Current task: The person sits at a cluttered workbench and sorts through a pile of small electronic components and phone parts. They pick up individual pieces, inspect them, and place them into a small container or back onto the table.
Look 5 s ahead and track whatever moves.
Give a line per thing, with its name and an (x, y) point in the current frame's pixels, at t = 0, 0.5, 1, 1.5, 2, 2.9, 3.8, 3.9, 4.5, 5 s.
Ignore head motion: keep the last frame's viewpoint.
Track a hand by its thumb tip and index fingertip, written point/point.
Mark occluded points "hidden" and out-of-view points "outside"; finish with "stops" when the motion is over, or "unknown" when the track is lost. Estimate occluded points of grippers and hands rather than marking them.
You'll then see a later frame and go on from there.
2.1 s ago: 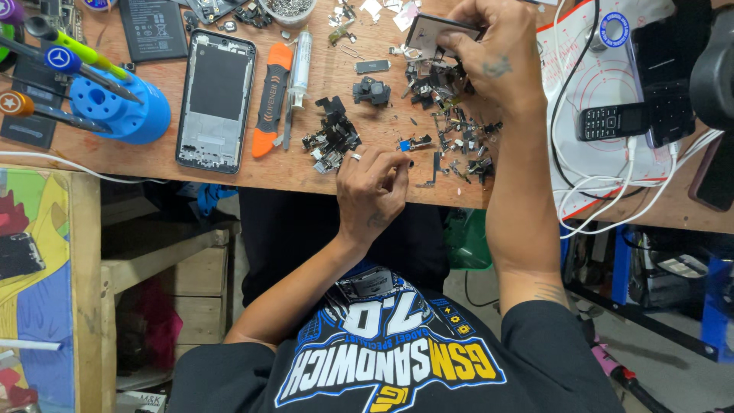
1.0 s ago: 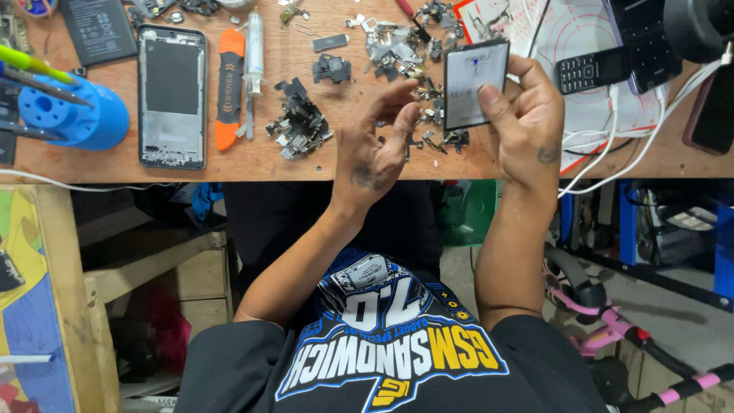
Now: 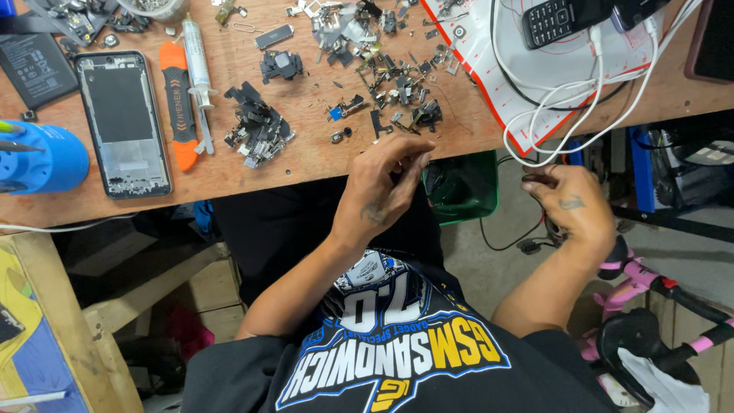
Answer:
left hand: (427, 157)/(431, 144) (349, 118)/(348, 109) (345, 121)/(340, 113) (347, 121)/(342, 111) (374, 138)/(364, 131) (344, 119)/(334, 105) (329, 114)/(325, 102) (327, 113)/(321, 99) (324, 113)/(314, 94) (319, 113)/(314, 97)
right hand: (522, 186)/(524, 169) (499, 109)/(504, 97) (449, 75)/(454, 56) (461, 72)/(467, 75) (372, 127)/(378, 126) (319, 10)/outside (355, 47)/(345, 30) (352, 64)/(343, 50) (333, 2)/outside outside

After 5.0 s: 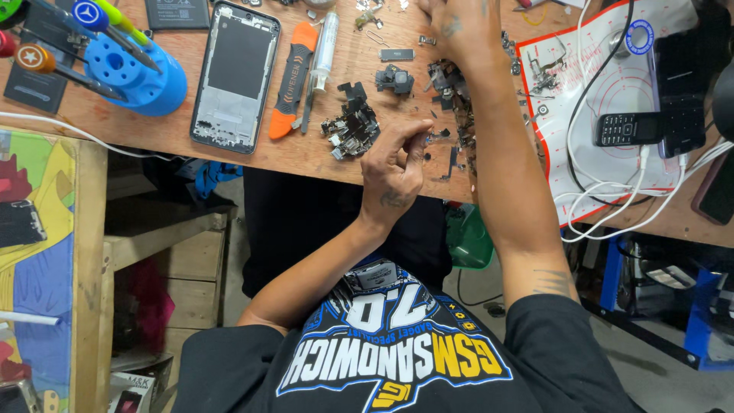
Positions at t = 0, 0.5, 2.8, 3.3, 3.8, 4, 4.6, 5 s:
right hand: outside/(432, 1) (445, 85)/(439, 74) unknown

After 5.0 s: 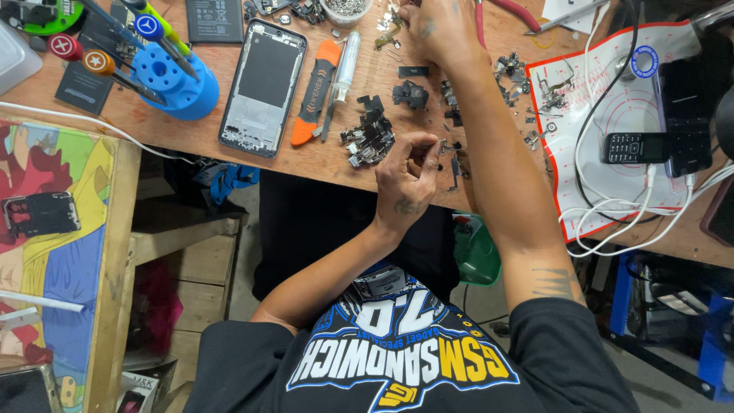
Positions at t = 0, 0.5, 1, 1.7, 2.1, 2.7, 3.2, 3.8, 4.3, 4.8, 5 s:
small bunch of thin SIM trays: hidden hidden (472, 29) (462, 31) (464, 30) (454, 44) (437, 21) (442, 19) (443, 18) (444, 18) (444, 12)
left hand: (439, 145)/(433, 139) (443, 148)/(439, 140) (460, 86)/(455, 86) (462, 25)/(454, 29) (466, 30)/(460, 30) (452, 43)/(463, 38) outside outside outside outside outside
right hand: (406, 7)/(418, 8) (423, 17)/(429, 12) (471, 36)/(473, 29) (470, 36)/(464, 23) (471, 37)/(469, 28) (458, 51)/(454, 32) (444, 26)/(443, 20) (448, 20)/(443, 10) (448, 18)/(447, 9) stops

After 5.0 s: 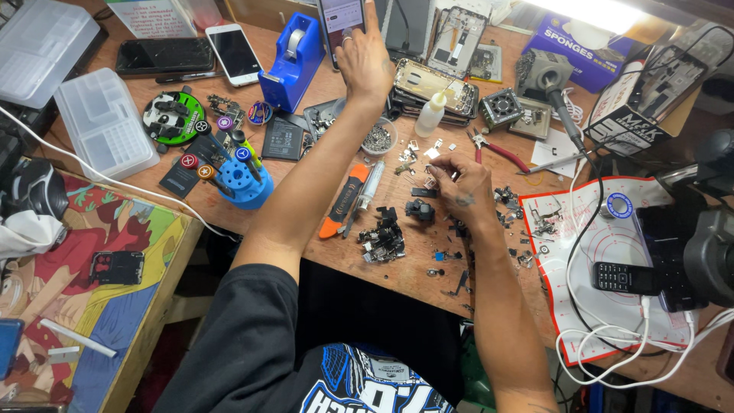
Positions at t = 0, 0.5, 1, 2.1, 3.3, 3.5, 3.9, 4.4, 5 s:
small bunch of thin SIM trays: (430, 166) (439, 167) (460, 168) (459, 178) (430, 193) (432, 192) (433, 190) (432, 188) (435, 175)
left hand: (379, 62)/(363, 0) (414, 119)/(409, 114) (424, 171)/(426, 169) (429, 194)/(430, 193) (422, 193)/(419, 190) (420, 191)/(422, 187) (426, 193)/(423, 184) (419, 191)/(421, 183) (433, 174)/(423, 170)
right hand: (433, 168)/(433, 163) (442, 167)/(444, 164) (464, 169)/(466, 167) (461, 179)/(463, 178) (434, 193)/(430, 180) (435, 193)/(432, 178) (433, 194)/(433, 178) (434, 191)/(431, 182) (435, 180)/(435, 168)

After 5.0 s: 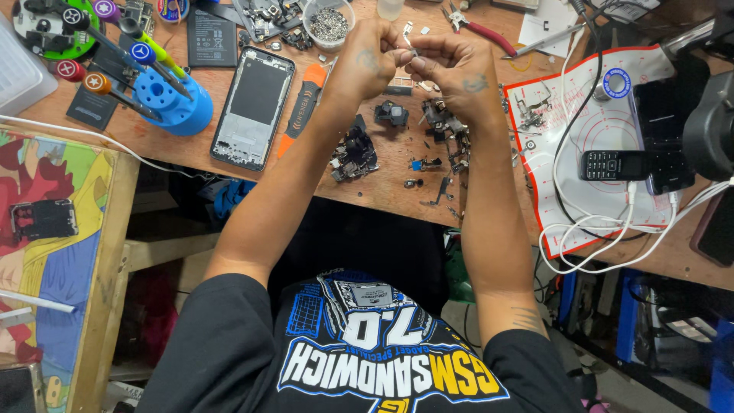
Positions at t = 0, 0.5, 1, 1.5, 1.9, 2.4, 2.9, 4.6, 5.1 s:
small bunch of thin SIM trays: (413, 53) (414, 46) (424, 57) (423, 58) (421, 55) (420, 53) (413, 56) outside hidden
left hand: (411, 52)/(397, 47) (412, 41)/(406, 42) (403, 76)/(399, 65) (395, 81)/(392, 77) (405, 55)/(400, 54) (418, 56)/(412, 54) (408, 61)/(406, 55) outside (447, 133)/(444, 94)
right hand: (413, 58)/(413, 41) (415, 54)/(417, 40) (425, 58)/(428, 49) (425, 59)/(426, 50) (425, 54)/(427, 42) (422, 51)/(428, 40) (417, 60)/(421, 48) outside outside

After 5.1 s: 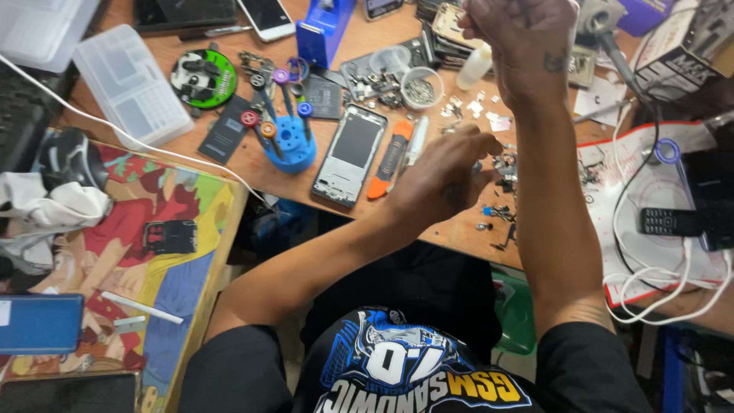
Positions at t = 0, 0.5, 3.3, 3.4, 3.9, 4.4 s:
clear round plastic tub of SIM trays: hidden hidden hidden (437, 27) (485, 120) (486, 119)
small bunch of thin SIM trays: hidden hidden (483, 91) (529, 84) (498, 101) hidden
left hand: (499, 176)/(497, 147) (487, 201)/(490, 199) outside/(271, 5) (360, 45)/(363, 56) (438, 155)/(453, 141) (449, 153)/(456, 144)
right hand: (479, 2)/outside (475, 38)/(477, 37) (488, 90)/(502, 74) (531, 82)/(550, 67) (513, 107)/(509, 98) (538, 103)/(539, 95)

